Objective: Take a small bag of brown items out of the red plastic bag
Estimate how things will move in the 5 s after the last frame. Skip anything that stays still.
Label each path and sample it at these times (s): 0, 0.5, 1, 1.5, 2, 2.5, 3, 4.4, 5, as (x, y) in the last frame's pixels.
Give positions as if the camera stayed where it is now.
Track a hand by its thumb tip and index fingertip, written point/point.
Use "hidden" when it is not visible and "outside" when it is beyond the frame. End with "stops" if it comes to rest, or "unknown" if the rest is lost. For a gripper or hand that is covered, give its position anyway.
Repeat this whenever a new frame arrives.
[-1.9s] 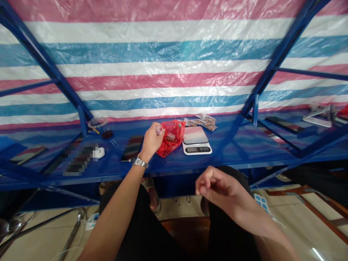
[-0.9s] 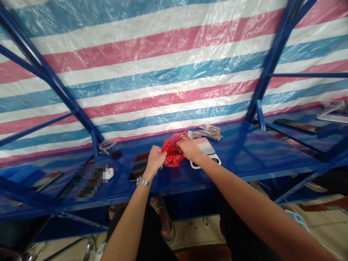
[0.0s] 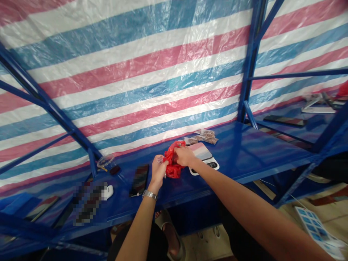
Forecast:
right hand: (177, 158)/(176, 154) (173, 153)/(169, 152) (166, 155)/(160, 154) (182, 155)/(176, 154) (179, 157)/(174, 155) (180, 160)/(175, 158) (178, 158)/(177, 154) (174, 153)/(170, 152) (172, 159)/(162, 157)

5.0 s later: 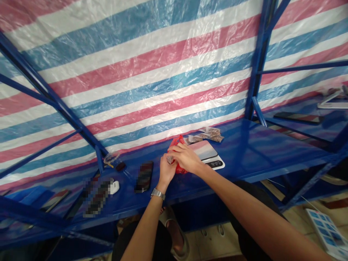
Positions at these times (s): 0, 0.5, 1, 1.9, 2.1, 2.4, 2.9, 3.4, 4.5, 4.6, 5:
red plastic bag: (174, 159) (171, 161) (167, 166) (167, 167) (168, 167) (169, 167) (166, 166) (168, 166) stops
small clear bag of brown items: (166, 160) (168, 160) (160, 163) (161, 162) (160, 161) (160, 160) (158, 161) (160, 161) (166, 160) (167, 160) (163, 159)
right hand: (176, 157)/(166, 155) (182, 151)/(176, 147) (186, 159)/(181, 156) (179, 159)/(173, 156) (180, 161)/(174, 157) (180, 161)/(176, 158) (174, 158)/(172, 155) (176, 160)/(172, 157) (174, 156)/(163, 156) (174, 157)/(163, 156) (174, 155)/(170, 150)

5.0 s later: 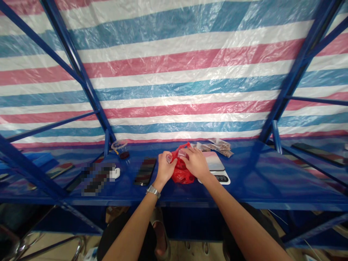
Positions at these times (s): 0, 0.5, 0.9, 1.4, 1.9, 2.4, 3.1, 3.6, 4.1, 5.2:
small clear bag of brown items: (169, 158) (171, 156) (185, 155) (188, 155) (193, 155) (189, 159) (190, 159) (205, 154) hidden (208, 157)
left hand: (174, 160)/(172, 157) (176, 160)/(169, 147) (183, 150)/(182, 146) (184, 146)/(188, 149) (189, 147)/(194, 149) (186, 154)/(189, 152) (187, 152)/(187, 154) (181, 149)/(182, 148) (181, 168)/(170, 167) (161, 160)/(159, 151)
right hand: (181, 157)/(178, 151) (174, 161)/(174, 161) (188, 146)/(187, 149) (190, 147)/(188, 149) (194, 146)/(192, 147) (188, 151)/(185, 153) (188, 153)/(186, 153) (205, 147)/(203, 148) (192, 152)/(192, 147) (184, 166)/(186, 166)

